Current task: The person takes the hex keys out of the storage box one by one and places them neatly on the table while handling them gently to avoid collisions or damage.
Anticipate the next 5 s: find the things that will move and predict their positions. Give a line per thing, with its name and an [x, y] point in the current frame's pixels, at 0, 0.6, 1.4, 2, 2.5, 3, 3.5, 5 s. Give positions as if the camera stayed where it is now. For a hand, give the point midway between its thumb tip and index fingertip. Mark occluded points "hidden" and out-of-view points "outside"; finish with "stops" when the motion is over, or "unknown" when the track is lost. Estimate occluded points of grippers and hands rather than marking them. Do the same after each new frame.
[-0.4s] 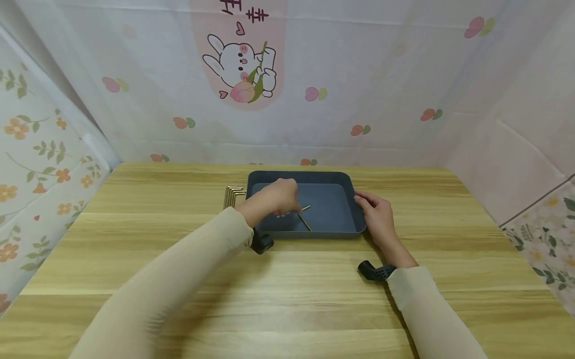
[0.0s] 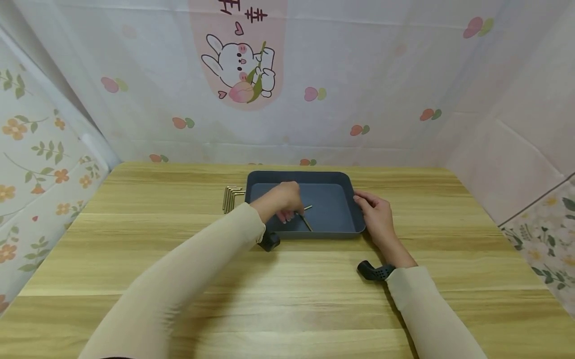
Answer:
gold L-shaped hex key: [304, 218] [304, 218] [302, 211] [303, 213] [306, 208] [307, 206] [310, 199] [271, 177]
left hand: [305, 214] [306, 209] [311, 199] [311, 206] [313, 208] [311, 206] [313, 200] [278, 173]

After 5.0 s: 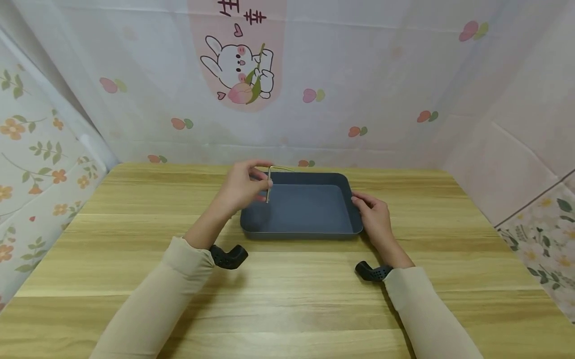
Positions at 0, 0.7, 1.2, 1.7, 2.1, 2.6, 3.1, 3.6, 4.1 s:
gold L-shaped hex key: [270, 177] [239, 175] [227, 177] [221, 184] [219, 189] [220, 193] stops
left hand: [276, 174] [245, 172] [233, 173] [226, 180] [223, 185] [221, 188] stops

